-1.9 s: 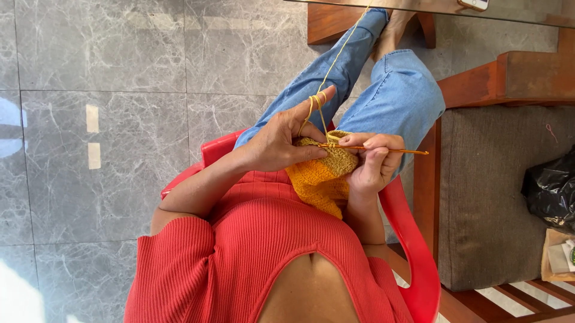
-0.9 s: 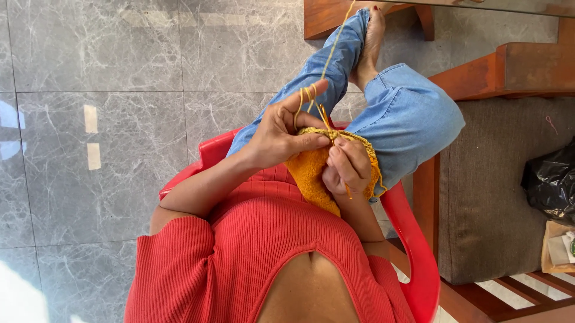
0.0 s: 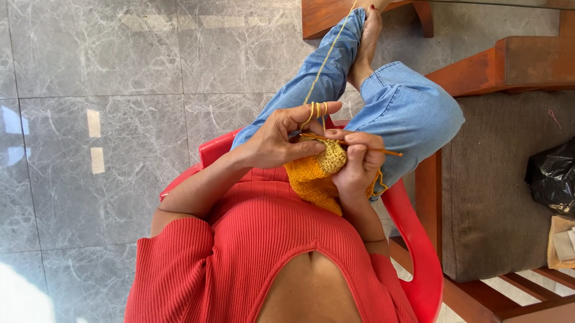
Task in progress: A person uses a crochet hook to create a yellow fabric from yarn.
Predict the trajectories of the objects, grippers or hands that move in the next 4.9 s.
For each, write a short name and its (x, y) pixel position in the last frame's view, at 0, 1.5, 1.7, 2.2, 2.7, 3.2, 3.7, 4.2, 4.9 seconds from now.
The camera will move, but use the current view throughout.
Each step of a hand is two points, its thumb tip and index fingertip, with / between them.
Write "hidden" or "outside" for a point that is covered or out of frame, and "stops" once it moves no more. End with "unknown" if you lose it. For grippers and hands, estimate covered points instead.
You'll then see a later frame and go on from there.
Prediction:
orange crochet hook: (354, 144) (368, 160) (368, 150) (347, 154) (355, 154) (355, 158) (360, 164) (357, 166) (352, 173)
left hand: (324, 146)/(338, 105) (309, 146)/(319, 129) (313, 144)/(319, 127) (323, 143)/(301, 71) (319, 149)/(295, 63) (312, 143)/(311, 76) (312, 153)/(325, 90) (300, 166)/(334, 115) (295, 167)/(335, 125)
right hand: (362, 146)/(352, 141) (380, 161)/(368, 158) (386, 151)/(372, 148) (344, 159)/(340, 149) (358, 157)/(355, 151) (361, 164)/(355, 153) (365, 169)/(358, 158) (363, 173)/(352, 165) (354, 182)/(346, 172)

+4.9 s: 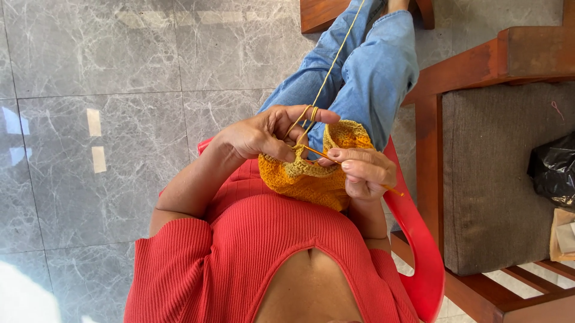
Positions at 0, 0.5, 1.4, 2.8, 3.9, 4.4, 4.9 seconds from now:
orange crochet hook: (351, 170) (355, 164) (362, 159) (367, 153) (352, 151) (364, 137) (365, 145)
yellow crocheted fabric: (313, 176) (315, 174) (317, 169) (318, 171) (318, 166) stops
left hand: (294, 165)/(334, 121) (293, 156)/(330, 115) (305, 151)/(327, 99) (309, 161)/(329, 126) (316, 144)/(308, 70) (319, 151)/(323, 88) (312, 142)/(325, 97)
right hand: (354, 179)/(346, 168) (359, 174)/(348, 165) (364, 166)/(354, 158) (377, 157)/(365, 151) (347, 145)/(343, 139) (375, 138)/(369, 135) (372, 146)/(362, 143)

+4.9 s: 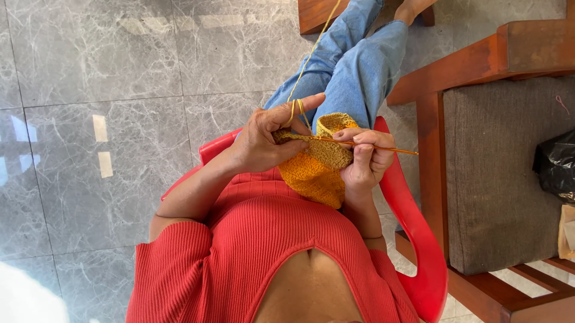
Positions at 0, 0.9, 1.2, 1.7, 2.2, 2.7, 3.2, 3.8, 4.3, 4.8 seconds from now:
orange crochet hook: (362, 144) (326, 145) (342, 156) (357, 147) (356, 141) (360, 152) (335, 152) (356, 163) (365, 149) (334, 153)
yellow crocheted fabric: (318, 165) (306, 164) (309, 163) stops
left hand: (308, 142)/(319, 97) (315, 137)/(311, 84) (313, 143)/(316, 87) (316, 148)/(325, 113) (285, 118)/(297, 119) (298, 126)/(280, 138) (326, 144)/(313, 83) (317, 140)/(318, 95) (313, 151)/(323, 119) (326, 141)/(321, 94)
right hand: (369, 145)/(359, 143) (319, 145)/(318, 140) (339, 160)/(337, 147) (360, 146)/(352, 145) (369, 139)/(358, 139) (370, 151)/(359, 149) (328, 151)/(329, 147) (354, 160)/(352, 152) (374, 151)/(363, 149) (326, 149)/(326, 143)

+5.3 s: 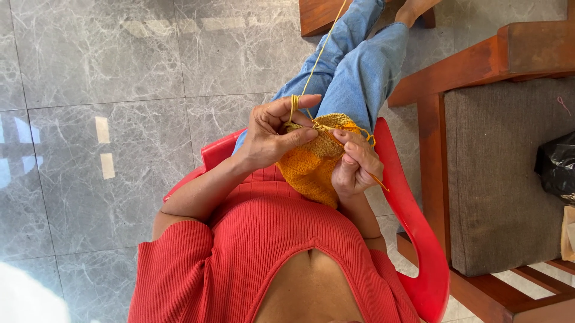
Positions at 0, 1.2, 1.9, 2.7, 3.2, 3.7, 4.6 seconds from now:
orange crochet hook: (350, 153) (347, 168) (356, 177) (363, 158) (355, 142) (366, 147) (348, 147)
left hand: (319, 137)/(316, 99) (315, 139)/(316, 115) (308, 145)/(305, 131) (308, 148)/(299, 132) (317, 164)/(320, 125) (306, 125)/(286, 63) (324, 151)/(320, 84)
right hand: (347, 157)/(345, 145) (336, 170)/(342, 159) (348, 181)/(349, 168) (365, 162)/(358, 155) (368, 142)/(358, 138) (362, 144)/(358, 144) (344, 147)/(342, 143)

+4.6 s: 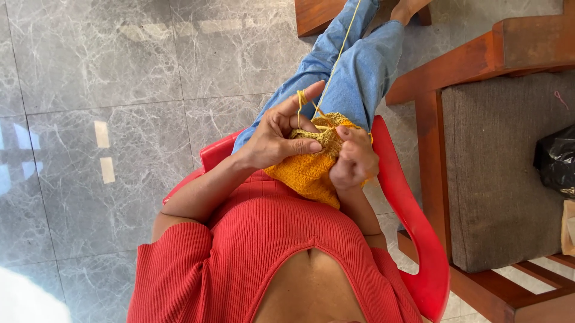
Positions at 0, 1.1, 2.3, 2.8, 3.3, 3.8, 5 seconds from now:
orange crochet hook: (346, 144) (364, 147) (346, 152) (363, 145) (350, 145) (336, 143) (338, 150)
left hand: (322, 148)/(316, 82) (309, 141)/(322, 107) (312, 137)/(314, 99) (310, 135)/(312, 121) (320, 143)/(288, 67) (318, 148)/(288, 68) (318, 137)/(292, 75)
right hand: (342, 145)/(339, 140) (368, 146)/(359, 140) (345, 159)/(343, 145) (378, 146)/(367, 143) (351, 148)/(344, 140) (333, 143)/(329, 136) (332, 147)/(329, 139)

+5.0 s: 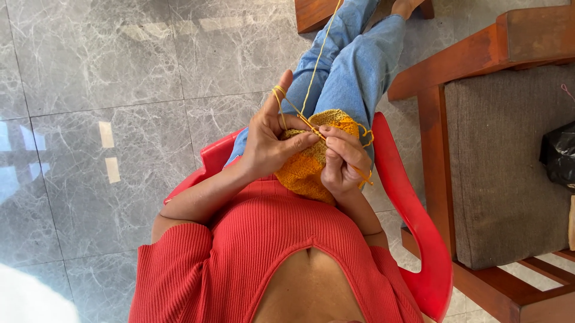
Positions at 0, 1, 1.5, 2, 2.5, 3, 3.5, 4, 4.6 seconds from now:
orange crochet hook: (335, 150) (348, 162) (344, 166) (342, 171) (346, 168) (350, 167) (342, 143) (337, 143) (359, 134)
left hand: (314, 137)/(287, 74) (306, 138)/(297, 77) (295, 138)/(305, 83) (302, 150)/(319, 104) (299, 148)/(315, 98) (299, 148)/(316, 102) (312, 144)/(306, 85) (312, 137)/(303, 78) (309, 145)/(313, 103)
right hand: (328, 147)/(326, 139) (341, 160)/(341, 149) (337, 170)/(336, 158) (334, 175)/(336, 162) (346, 173)/(342, 160) (349, 173)/(344, 161) (344, 143)/(335, 138) (332, 150)/(330, 142) (371, 133)/(359, 131)

